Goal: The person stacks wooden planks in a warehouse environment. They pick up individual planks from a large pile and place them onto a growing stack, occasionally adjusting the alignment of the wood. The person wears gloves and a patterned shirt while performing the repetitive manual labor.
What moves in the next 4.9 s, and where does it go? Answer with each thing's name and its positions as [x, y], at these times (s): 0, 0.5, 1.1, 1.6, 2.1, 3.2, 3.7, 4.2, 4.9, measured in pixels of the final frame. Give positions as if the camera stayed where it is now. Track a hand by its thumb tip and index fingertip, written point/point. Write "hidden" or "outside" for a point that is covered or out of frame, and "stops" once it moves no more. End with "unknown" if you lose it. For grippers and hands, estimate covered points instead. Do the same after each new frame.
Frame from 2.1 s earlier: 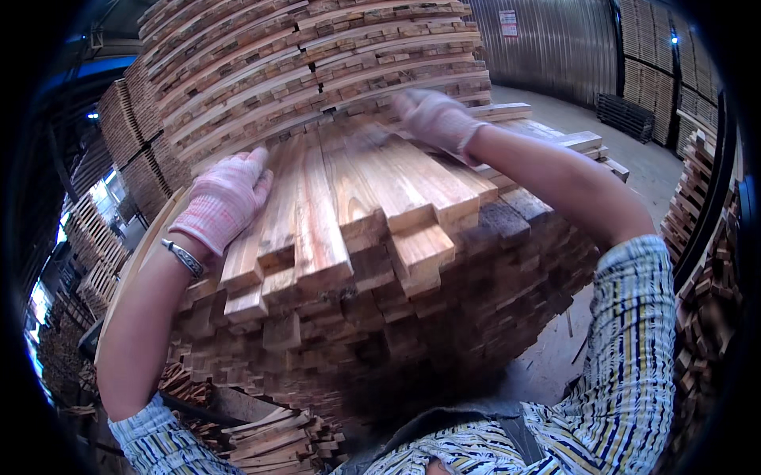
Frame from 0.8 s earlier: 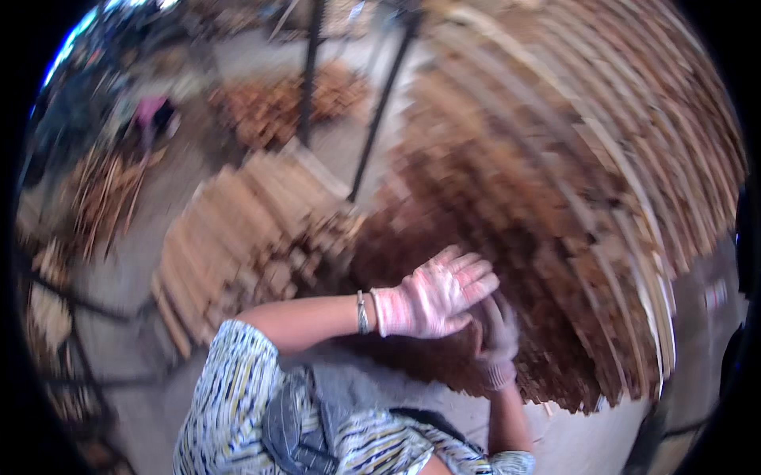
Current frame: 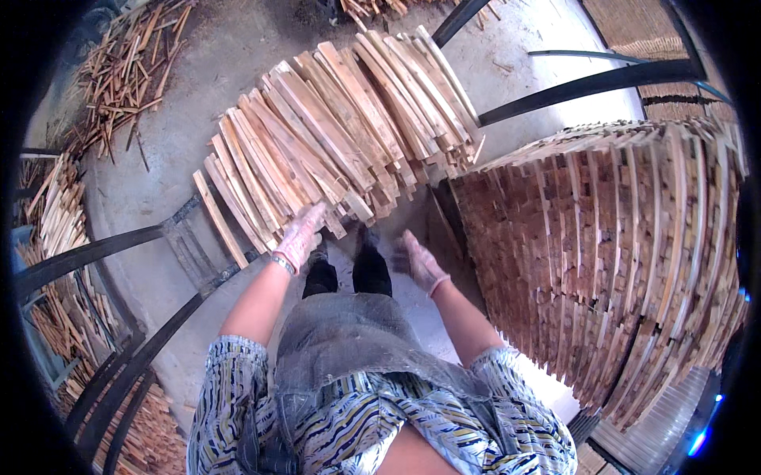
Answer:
bundle of wooden planks: [319, 148] [325, 141] [313, 143] [317, 156] [330, 174] [348, 189] [404, 215] [374, 220] [614, 198]
left hand: [319, 208]/[320, 208] [316, 145]/[309, 158] [294, 163]/[300, 166] [326, 187]/[300, 188] [341, 220]/[317, 224] [344, 204]/[355, 209] [353, 187]/[391, 189] [330, 184]/[352, 184] [601, 238]/[574, 163]
right hand: [409, 235]/[394, 241] [372, 170]/[383, 174] [343, 182]/[348, 177] [336, 193]/[357, 187] [354, 223]/[369, 213] [381, 195]/[378, 191] [407, 160]/[391, 176] [365, 182]/[362, 191] [621, 272]/[654, 185]

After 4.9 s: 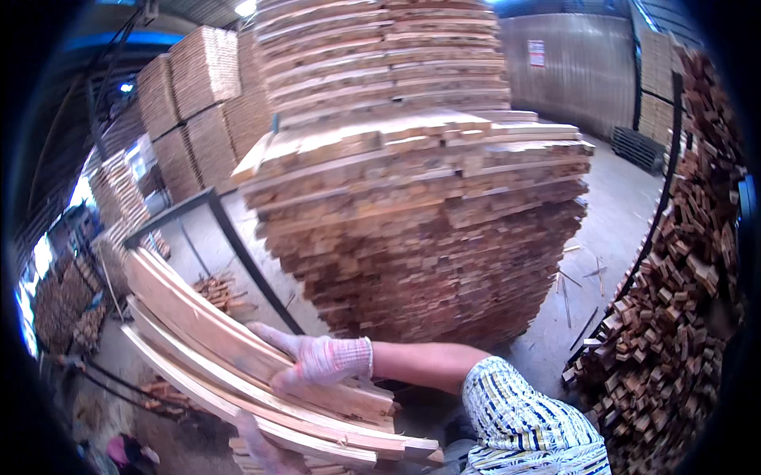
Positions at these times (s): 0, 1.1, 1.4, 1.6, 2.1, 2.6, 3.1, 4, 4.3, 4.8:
bundle of wooden planks: [256, 374] [428, 122] [423, 137] [426, 136] [419, 139] [404, 138] [406, 133] [370, 125] stops
left hand: [236, 422]/[248, 391] [378, 76]/[387, 91] [358, 82]/[362, 99] [359, 85]/[360, 102] [357, 90]/[356, 107] [357, 90]/[353, 106] [356, 90]/[352, 106] [359, 83]/[353, 98] [353, 78]/[348, 93] [347, 82]/[342, 98]
right hand: [276, 389]/[255, 326] [472, 68]/[469, 77] [497, 92]/[494, 103] [501, 108]/[493, 109] [492, 104]/[480, 97] [455, 111]/[452, 109] [484, 106]/[478, 104] [434, 89]/[440, 100] [428, 108]/[422, 104] [481, 112]/[482, 112]

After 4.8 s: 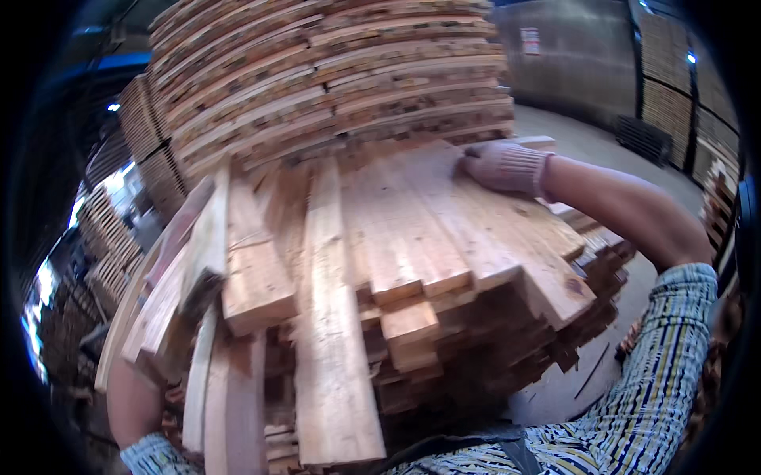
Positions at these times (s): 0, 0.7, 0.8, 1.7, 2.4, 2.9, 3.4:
bundle of wooden planks: [226, 267] [152, 215] [174, 168] [220, 98] [327, 226] [579, 180] [548, 184]
left hand: [165, 202]/[188, 211] [134, 118]/[170, 123] [139, 56]/[178, 63] [181, 29]/[207, 46] [368, 3]/[383, 37] [245, 242]/[202, 221] [277, 256]/[279, 248]
right hand: [465, 166]/[469, 159] [121, 140]/[141, 160] [157, 105]/[170, 107] outside/[455, 2] outside/[333, 24] [515, 139]/[508, 143] [502, 148]/[500, 150]

